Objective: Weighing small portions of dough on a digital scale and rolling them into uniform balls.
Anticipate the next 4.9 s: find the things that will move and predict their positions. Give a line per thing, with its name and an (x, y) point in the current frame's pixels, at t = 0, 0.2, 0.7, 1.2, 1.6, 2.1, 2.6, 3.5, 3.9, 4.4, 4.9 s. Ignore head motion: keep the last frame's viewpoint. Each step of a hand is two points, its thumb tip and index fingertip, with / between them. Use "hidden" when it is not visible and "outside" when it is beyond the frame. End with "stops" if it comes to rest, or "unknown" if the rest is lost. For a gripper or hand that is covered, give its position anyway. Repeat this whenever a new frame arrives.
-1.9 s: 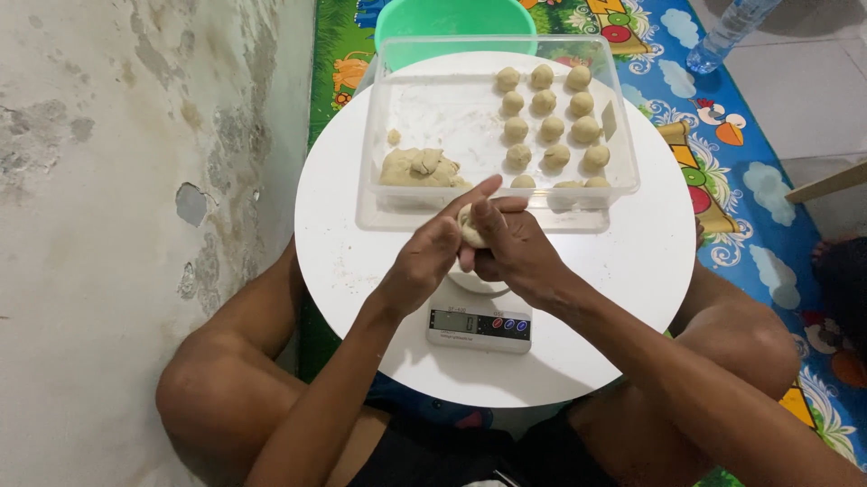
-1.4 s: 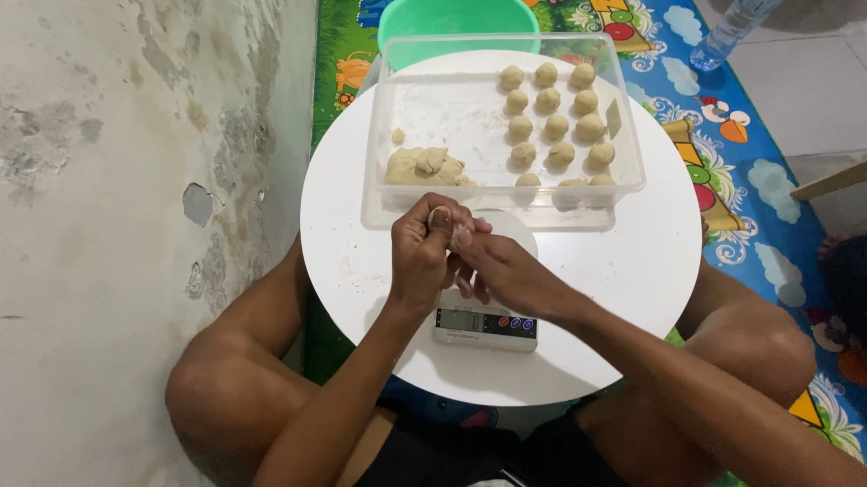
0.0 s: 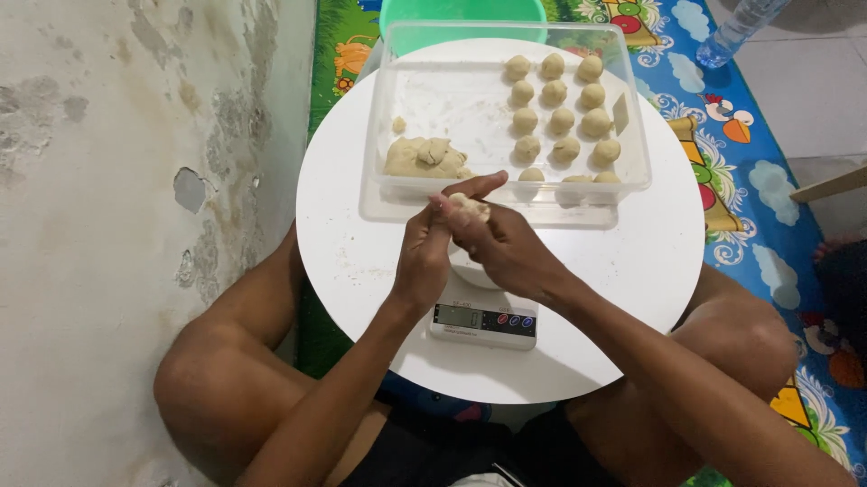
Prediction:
small portion of dough: (469, 208) (478, 202) (457, 217) (476, 233) (446, 236) (457, 230) (475, 201) (491, 216) (473, 223) (484, 219) (471, 222)
left hand: (437, 188)/(498, 186) (412, 204)/(492, 164) (435, 191)/(470, 223) (443, 198)/(515, 204) (421, 186)/(440, 220) (438, 190)/(480, 204) (471, 201)/(511, 214) (474, 228)/(514, 192) (476, 224)/(501, 218) (471, 229)/(501, 197) (471, 221)/(495, 220)
right hand: (457, 213)/(457, 248) (466, 198)/(472, 252) (470, 219)/(453, 282) (472, 225)/(461, 247) (462, 240)/(460, 276) (458, 243)/(462, 275) (481, 208)/(469, 237) (495, 218)/(475, 223) (488, 230)/(462, 232) (488, 222)/(454, 222) (489, 239)/(438, 189)

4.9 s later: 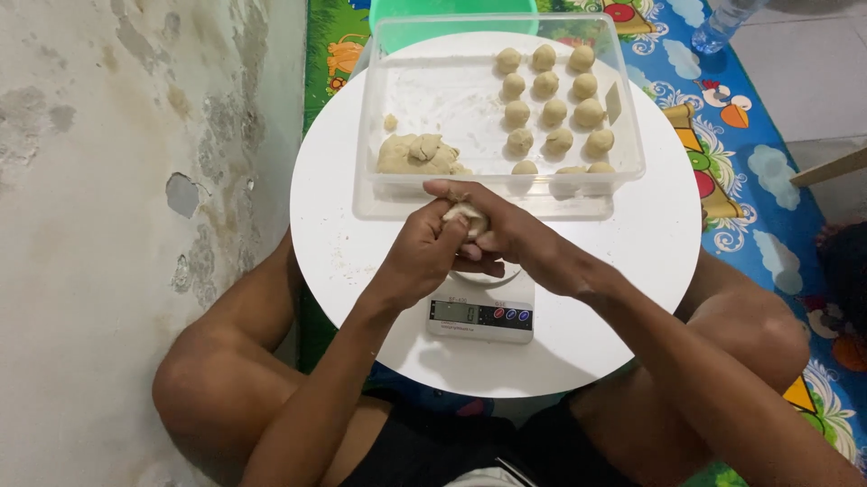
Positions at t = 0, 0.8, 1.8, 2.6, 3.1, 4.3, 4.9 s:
small portion of dough: (466, 219) (473, 231) (483, 212) (464, 221) (471, 208) (485, 219) (465, 217)
left hand: (466, 219)/(490, 217) (469, 212)/(512, 206) (471, 239)/(497, 183) (464, 230)/(478, 211) (483, 225)/(471, 173) (492, 257)/(499, 187) (457, 219)/(468, 196)
right hand: (483, 236)/(432, 187) (482, 221)/(437, 195) (496, 210)/(487, 181) (475, 219)/(467, 189) (481, 210)/(459, 162) (487, 207)/(471, 183) (477, 217)/(439, 179)

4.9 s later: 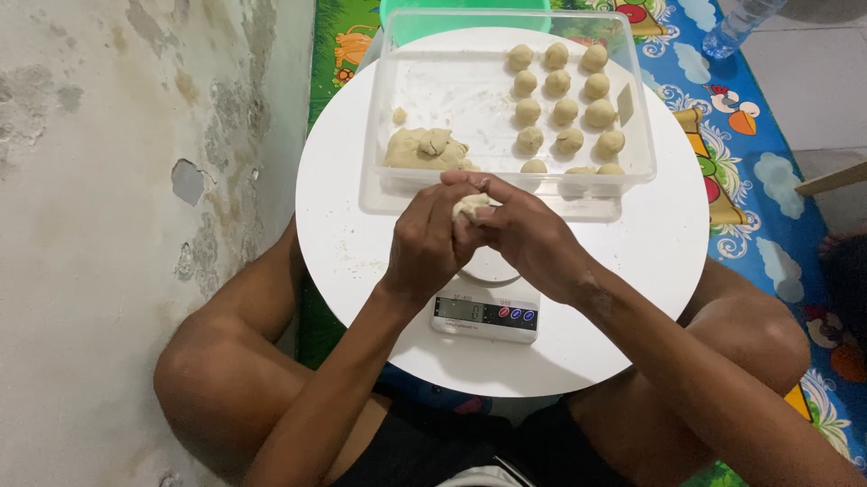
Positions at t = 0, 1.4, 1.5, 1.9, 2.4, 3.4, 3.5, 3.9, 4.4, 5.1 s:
small portion of dough: (471, 211) (472, 217) (474, 217) (496, 212) (469, 226) (475, 219) (462, 214) (440, 200) (441, 190) (481, 224)
left hand: (463, 213)/(474, 189) (462, 208)/(478, 203) (460, 206)/(477, 202) (494, 251)/(510, 166) (480, 224)/(481, 202) (486, 235)/(496, 207) (475, 219)/(484, 210) (431, 199)/(456, 190) (433, 191)/(455, 170) (479, 227)/(501, 200)
right hand: (484, 212)/(446, 172) (480, 249)/(451, 162) (483, 238)/(452, 158) (501, 221)/(483, 137) (495, 231)/(442, 176) (496, 221)/(446, 180) (498, 247)/(439, 175) (499, 253)/(454, 156) (513, 207)/(510, 208) (493, 210)/(463, 193)

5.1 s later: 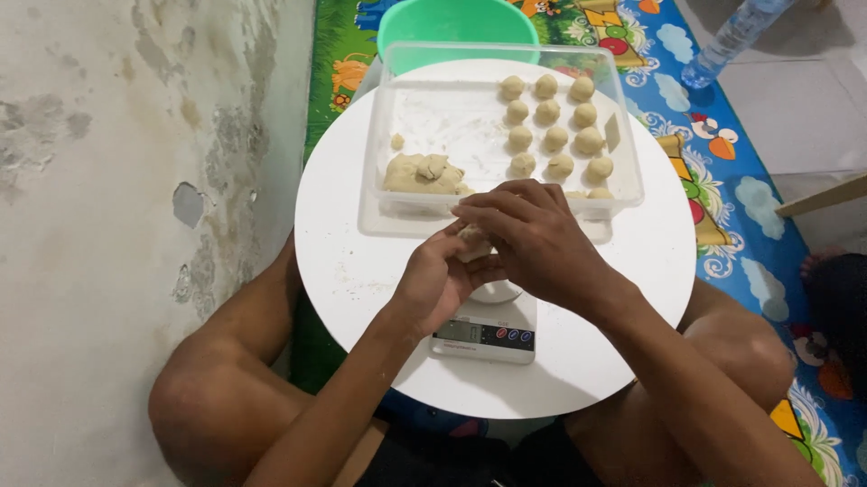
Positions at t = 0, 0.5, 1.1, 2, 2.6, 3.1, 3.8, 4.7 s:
small portion of dough: (473, 241) (468, 242) (461, 243) (478, 225) (475, 233) (480, 260) (483, 268) (483, 268)
left hand: (472, 244)/(492, 218) (420, 195)/(420, 246) (448, 215)/(489, 217) (497, 241)/(475, 206) (474, 229)/(471, 237) (447, 218)/(441, 206) (443, 217)/(438, 209) (400, 208)/(399, 196)
right hand: (484, 228)/(456, 211) (488, 209)/(487, 217) (470, 281)/(449, 201) (486, 231)/(473, 193) (479, 253)/(495, 225) (488, 272)/(497, 246) (489, 244)/(491, 220) (468, 183)/(467, 181)

